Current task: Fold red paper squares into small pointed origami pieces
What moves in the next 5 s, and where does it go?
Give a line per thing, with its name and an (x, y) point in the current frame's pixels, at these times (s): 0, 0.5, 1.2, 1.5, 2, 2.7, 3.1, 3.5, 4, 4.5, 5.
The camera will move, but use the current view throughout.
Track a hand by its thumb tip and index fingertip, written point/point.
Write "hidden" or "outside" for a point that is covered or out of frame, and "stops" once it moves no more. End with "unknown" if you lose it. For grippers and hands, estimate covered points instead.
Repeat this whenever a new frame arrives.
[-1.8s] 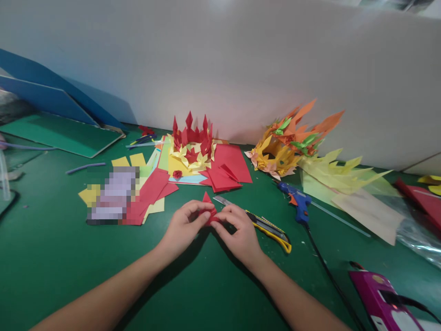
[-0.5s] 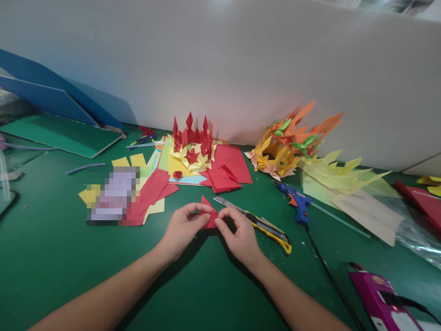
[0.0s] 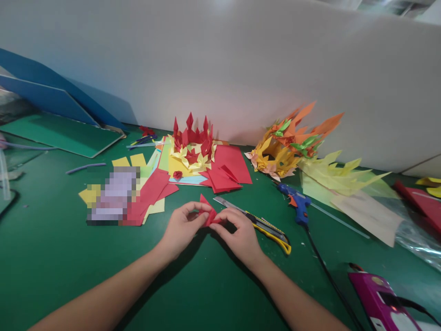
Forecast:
small folded red origami paper: (209, 211) (208, 212) (209, 211) (210, 214) (210, 216) (210, 216) (212, 213) (213, 216) (213, 223) (211, 216) (216, 208)
left hand: (213, 214)/(210, 212) (212, 220)/(213, 212) (216, 215)/(212, 213) (217, 215)/(211, 214) (217, 218)/(212, 216) (219, 222)/(215, 216) (216, 216)/(209, 209) (218, 217)/(211, 211) (218, 224)/(214, 217) (216, 221)/(207, 205) (212, 204)/(208, 208)
right hand: (211, 221)/(214, 227) (214, 219)/(213, 227) (214, 222)/(213, 229) (217, 218)/(218, 226) (215, 220)/(218, 227) (216, 219)/(221, 226) (213, 220)/(218, 225) (212, 223)/(220, 233) (214, 217)/(223, 239) (214, 218)/(218, 232) (221, 213)/(222, 221)

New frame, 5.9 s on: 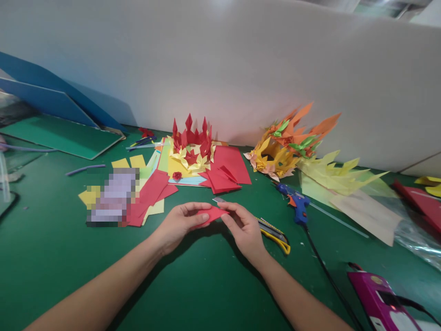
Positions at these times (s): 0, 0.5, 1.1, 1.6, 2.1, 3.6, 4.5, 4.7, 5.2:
small folded red origami paper: (212, 215) (211, 215) (210, 219) (212, 215) (210, 220) (210, 233) (210, 228) stops
left hand: (213, 215)/(211, 208) (212, 213)/(210, 206) (211, 217)/(211, 208) (214, 217)/(208, 201) (215, 218)/(206, 213) (217, 214)/(214, 217) (214, 215)/(215, 215) (214, 218)/(215, 216) (213, 218)/(212, 213)
right hand: (223, 214)/(218, 206) (224, 213)/(217, 205) (223, 212)/(217, 205) (225, 214)/(217, 206) (223, 218)/(218, 216) (221, 221)/(210, 219) (217, 216)/(218, 221) stops

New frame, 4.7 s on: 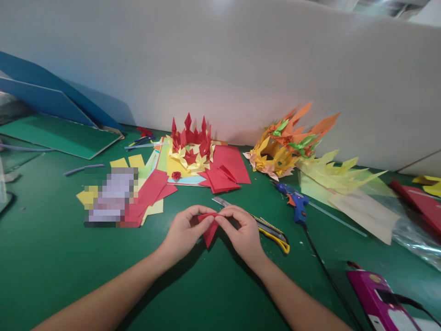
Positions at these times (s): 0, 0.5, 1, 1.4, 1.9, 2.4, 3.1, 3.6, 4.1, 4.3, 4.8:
small folded red origami paper: (209, 228) (209, 227) (211, 229) (213, 227) (206, 213) (208, 211) (209, 209) (209, 210) stops
left hand: (213, 218)/(215, 216) (212, 218)/(211, 213) (220, 222)/(215, 223) (219, 218)/(214, 221) (209, 206)/(198, 204) (208, 206)/(205, 201) (211, 211)/(210, 202) (212, 213)/(212, 204) (210, 218)/(216, 208) stops
right hand: (218, 216)/(218, 224) (219, 215)/(218, 224) (219, 215)/(221, 222) (218, 216)/(220, 224) (209, 229)/(220, 219) (208, 228)/(215, 227) (211, 223)/(210, 223) (215, 220)/(210, 222) (215, 220)/(211, 223) (215, 219)/(213, 224) (217, 217)/(217, 221)

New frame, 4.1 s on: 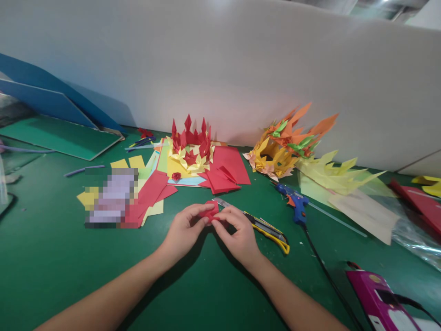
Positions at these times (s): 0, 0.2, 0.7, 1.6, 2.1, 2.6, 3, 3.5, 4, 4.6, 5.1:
left hand: (210, 218)/(215, 209) (210, 218)/(215, 208) (212, 219)/(216, 209) (215, 217)/(214, 210) (214, 217)/(215, 213) (217, 220)/(216, 209) (215, 217)/(215, 207) (216, 221)/(215, 208) (212, 225)/(214, 212) (212, 214)/(207, 204) (212, 215)/(208, 205)
right hand: (215, 220)/(211, 224) (215, 219)/(213, 225) (217, 217)/(217, 221) (215, 217)/(222, 218) (213, 217)/(221, 220) (215, 216)/(222, 219) (220, 207)/(218, 222) (211, 221)/(217, 228) (214, 222)/(220, 217) (214, 222)/(213, 218) (214, 221)/(213, 216)

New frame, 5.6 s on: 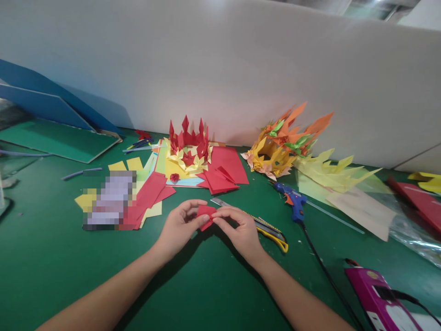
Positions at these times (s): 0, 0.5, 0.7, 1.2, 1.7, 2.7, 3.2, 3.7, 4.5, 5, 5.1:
small folded red origami paper: (207, 217) (209, 221) (208, 221) (206, 222) (207, 223) (210, 218) (209, 219) (209, 220) (212, 224) (216, 223) (216, 223)
left hand: (210, 216)/(207, 206) (214, 221)/(208, 211) (213, 220)/(208, 213) (212, 219)/(204, 212) (214, 223)/(207, 214) (206, 217)/(212, 211) (205, 224)/(213, 216) (211, 227)/(215, 212) (214, 225)/(216, 219) (215, 224)/(214, 219) (218, 225)/(214, 224)
right hand: (215, 218)/(212, 221) (216, 216)/(220, 220) (216, 216)/(219, 220) (212, 217)/(215, 217) (214, 220)/(211, 216) (220, 215)/(213, 216) (212, 222)/(206, 223) (214, 221)/(212, 226) (214, 221)/(214, 226) (215, 219)/(220, 205) (215, 220)/(220, 208)

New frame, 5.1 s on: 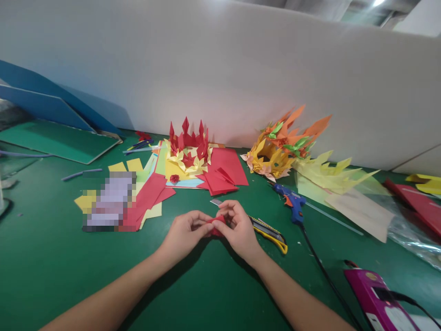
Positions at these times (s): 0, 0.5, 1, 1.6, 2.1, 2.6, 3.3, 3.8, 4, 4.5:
small folded red origami paper: (216, 224) (208, 216) (209, 216) (212, 217) (211, 219) (211, 219) (210, 220) (207, 215) (207, 216) (208, 219)
left hand: (218, 226)/(214, 225) (211, 213)/(205, 213) (215, 215)/(211, 218) (222, 223)/(216, 220) (217, 222)/(211, 216) (215, 220)/(212, 220) (211, 215)/(205, 214) (212, 213)/(209, 210) (211, 213)/(208, 210) (214, 218)/(212, 213)
right hand: (215, 221)/(220, 209) (215, 220)/(211, 222) (215, 221)/(212, 225) (218, 219)/(219, 224) (217, 218)/(226, 218) (213, 221)/(221, 214) (213, 222)/(210, 219) (211, 224)/(209, 221) (211, 223)/(209, 220) (217, 216)/(216, 221)

